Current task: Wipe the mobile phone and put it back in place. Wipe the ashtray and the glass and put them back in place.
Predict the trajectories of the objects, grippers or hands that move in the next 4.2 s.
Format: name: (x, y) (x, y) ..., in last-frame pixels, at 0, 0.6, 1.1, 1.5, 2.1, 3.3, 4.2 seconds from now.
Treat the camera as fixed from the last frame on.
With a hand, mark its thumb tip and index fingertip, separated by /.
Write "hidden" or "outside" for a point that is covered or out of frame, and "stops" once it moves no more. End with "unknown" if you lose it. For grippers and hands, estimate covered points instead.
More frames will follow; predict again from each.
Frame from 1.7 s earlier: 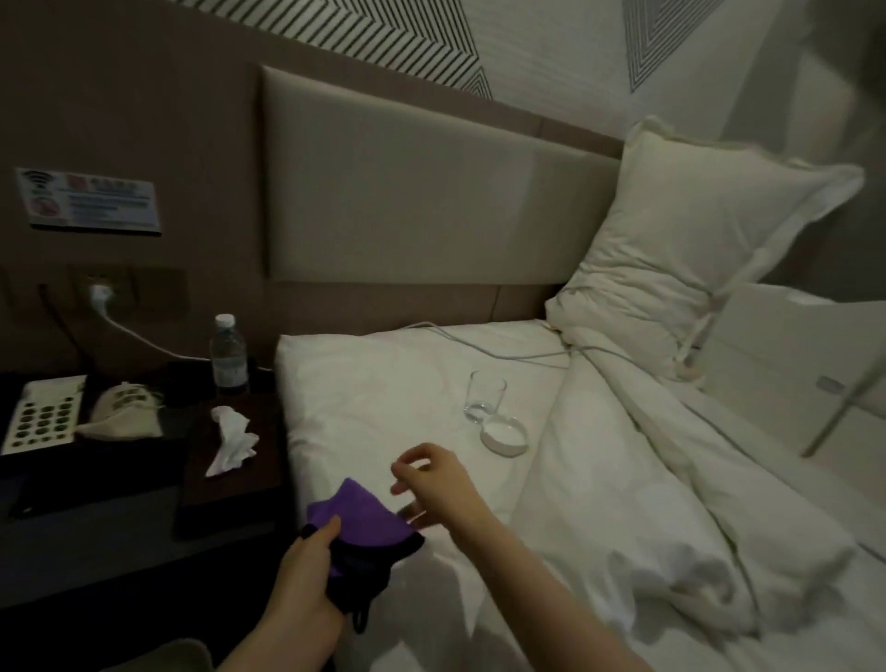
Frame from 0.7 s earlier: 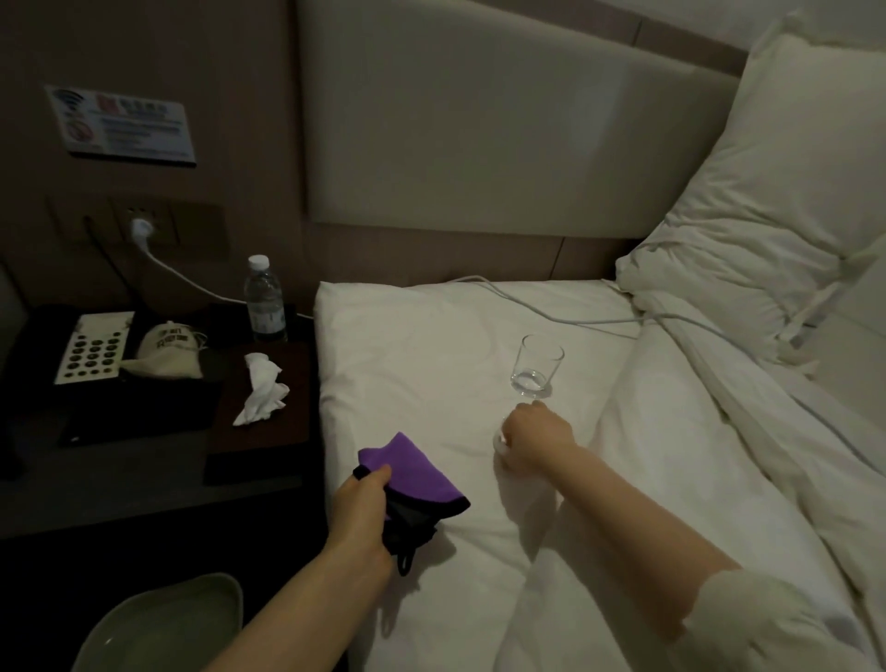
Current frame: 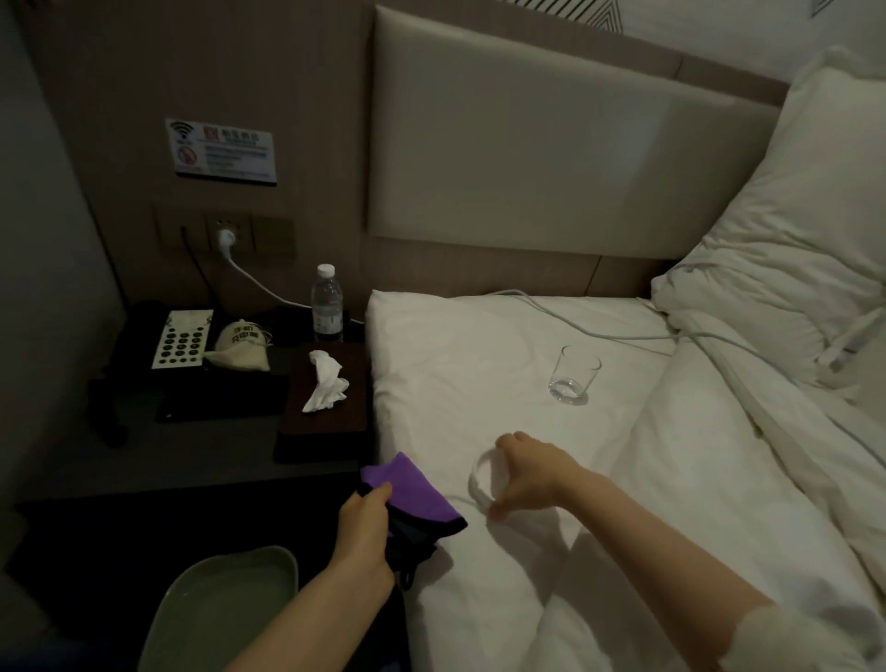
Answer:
purple cloth with black trim: (413, 507) (192, 501) outside (95, 507) (45, 506) (132, 468) (83, 492)
white round ashtray: (487, 479) (195, 528) outside outside outside (27, 586) outside
left hand: (392, 483)/(394, 479) (232, 500)/(244, 481) (12, 554)/(91, 535) (80, 508)/(126, 461) (8, 481)/(67, 441) (108, 485)/(132, 451) (83, 521)/(96, 490)
right hand: (486, 516)/(498, 453) (214, 584)/(237, 434) outside/(93, 475) outside/(100, 471) outside/(42, 453) (139, 482)/(175, 521) (70, 614)/(61, 445)

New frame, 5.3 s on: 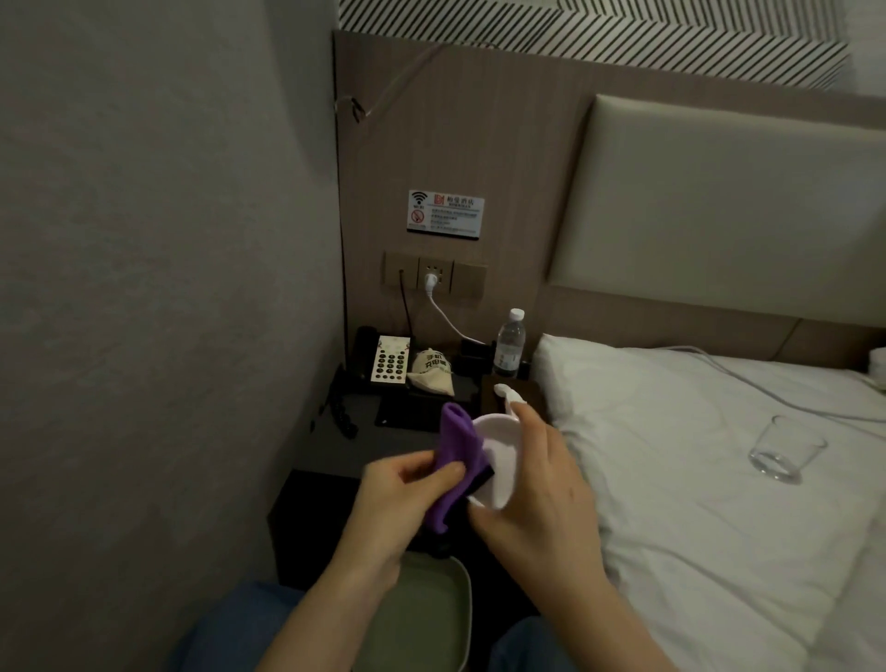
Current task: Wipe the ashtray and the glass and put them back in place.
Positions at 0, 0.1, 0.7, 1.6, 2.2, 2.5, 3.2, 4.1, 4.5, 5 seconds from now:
purple cloth with black trim: (457, 464) (436, 469) (471, 414) (392, 448) (373, 449) (371, 462) (369, 473) (430, 488) (412, 539) (410, 593)
white round ashtray: (496, 460) (502, 460) (482, 482) (417, 457) (401, 392) (396, 395) (396, 402) stops
left hand: (461, 471)/(465, 457) (444, 476)/(453, 463) (465, 422)/(492, 402) (395, 437)/(414, 440) (367, 435)/(378, 433) (364, 447)/(376, 448) (359, 454)/(371, 450) (422, 466)/(434, 473) (383, 490)/(387, 506) (367, 581)/(370, 582)
right hand: (451, 493)/(503, 404) (466, 484)/(527, 414) (483, 478)/(447, 469) (395, 447)/(402, 463) (386, 408)/(417, 382) (382, 410)/(413, 381) (383, 424)/(415, 381) (428, 482)/(415, 482) (430, 511)/(422, 514) (443, 563)/(441, 573)

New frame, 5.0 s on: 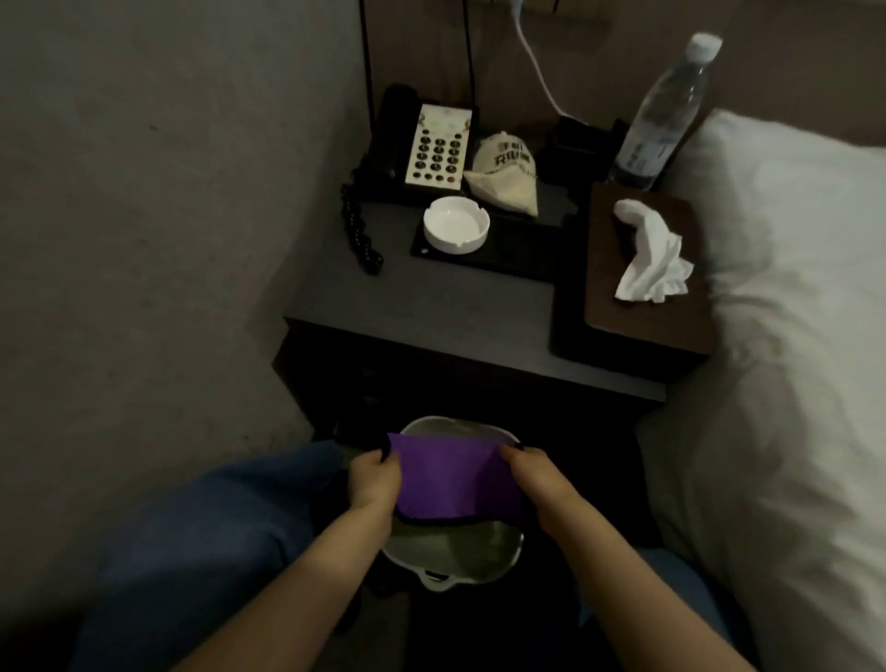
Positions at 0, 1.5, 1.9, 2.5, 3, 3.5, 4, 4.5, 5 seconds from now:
purple cloth with black trim: (453, 479) (459, 503) (458, 489) (451, 472) (457, 488) (466, 464) (483, 469) (470, 471) (472, 462)
left hand: (397, 461)/(402, 457) (444, 483)/(449, 479) (448, 474)/(460, 466) (424, 462)/(442, 455) (426, 469)/(441, 458) (430, 465)/(454, 444) (463, 446)/(492, 486) (472, 438)/(496, 483) (467, 479)/(463, 456)
right hand: (499, 452)/(494, 457) (470, 524)/(456, 493) (477, 509)/(477, 455) (463, 483)/(470, 478) (479, 472)/(473, 476) (474, 455)/(470, 449) (508, 457)/(490, 411) (498, 443)/(494, 434) (482, 459)/(494, 449)

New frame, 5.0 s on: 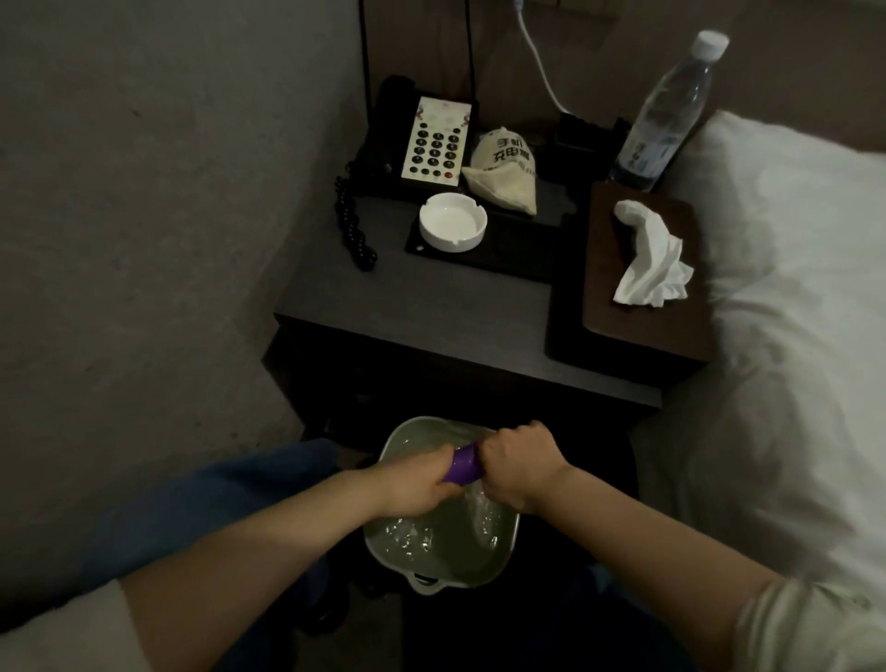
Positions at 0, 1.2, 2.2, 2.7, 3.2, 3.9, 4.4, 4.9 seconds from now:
purple cloth with black trim: (464, 464) (457, 449) (469, 459) (479, 444) (603, 442) (711, 476) outside outside
left hand: (459, 482)/(455, 459) (463, 454)/(466, 461) (462, 474)/(454, 449) (470, 419)/(464, 428) (510, 437)/(528, 395) (444, 270)/(480, 328) outside outside
right hand: (474, 462)/(487, 452) (479, 442)/(466, 401) (468, 484)/(487, 430) (501, 447)/(505, 420) (691, 361)/(661, 335) outside/(684, 345) outside outside

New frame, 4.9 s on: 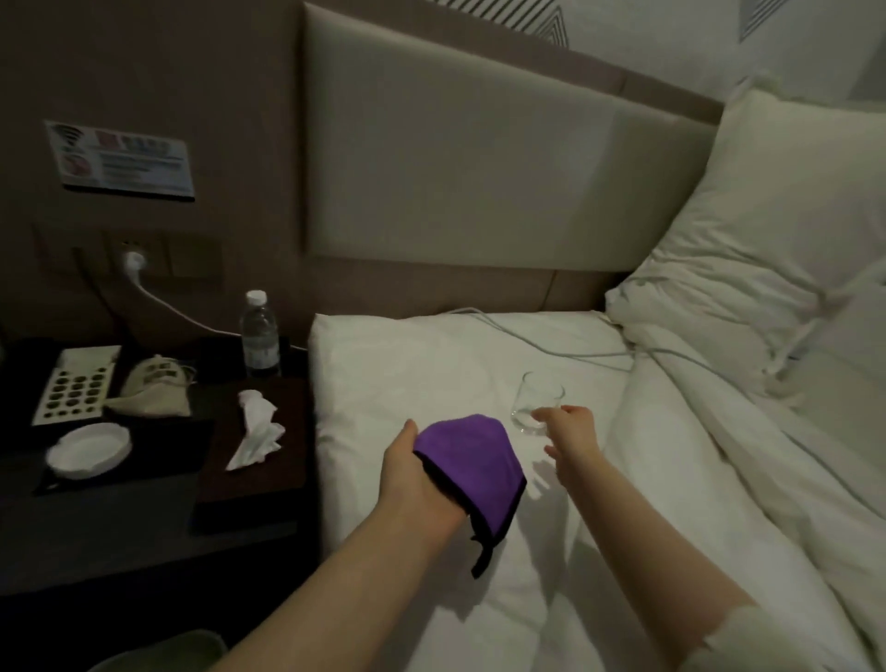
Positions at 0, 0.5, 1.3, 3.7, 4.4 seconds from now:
purple cloth with black trim: (473, 471) (468, 458) (186, 449) hidden hidden
clear drinking glass: (537, 402) (539, 402) (339, 438) hidden hidden
left hand: (420, 417)/(479, 430) (429, 415)/(471, 420) (70, 426)/(220, 413) unknown
right hand: (530, 416)/(550, 410) (512, 406)/(555, 403) (320, 434)/(322, 450) unknown

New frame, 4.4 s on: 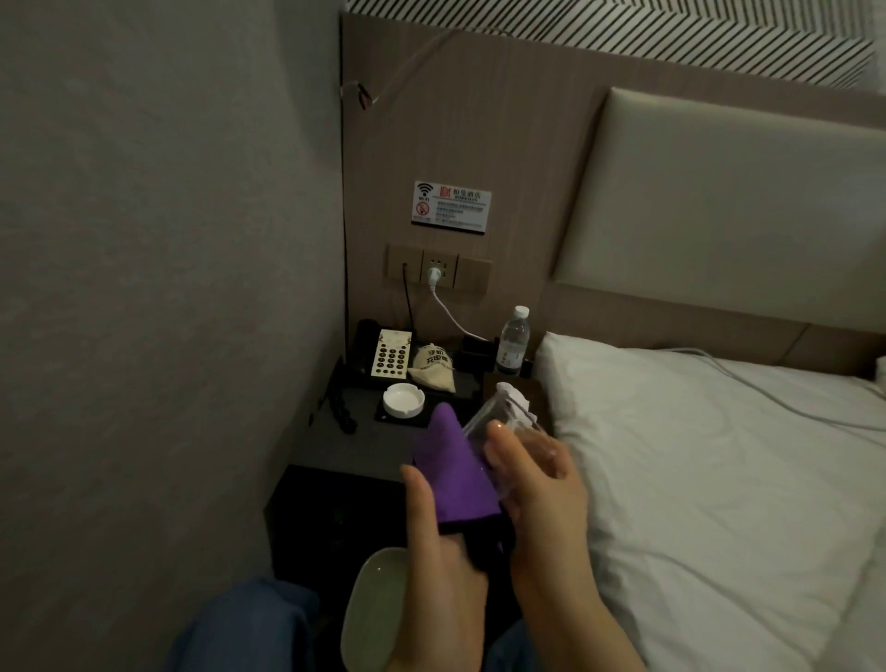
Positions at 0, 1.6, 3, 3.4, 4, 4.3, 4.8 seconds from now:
purple cloth with black trim: hidden hidden hidden (373, 476) (379, 449) stops
clear drinking glass: hidden hidden hidden (450, 404) (450, 384) (446, 390) (446, 394)

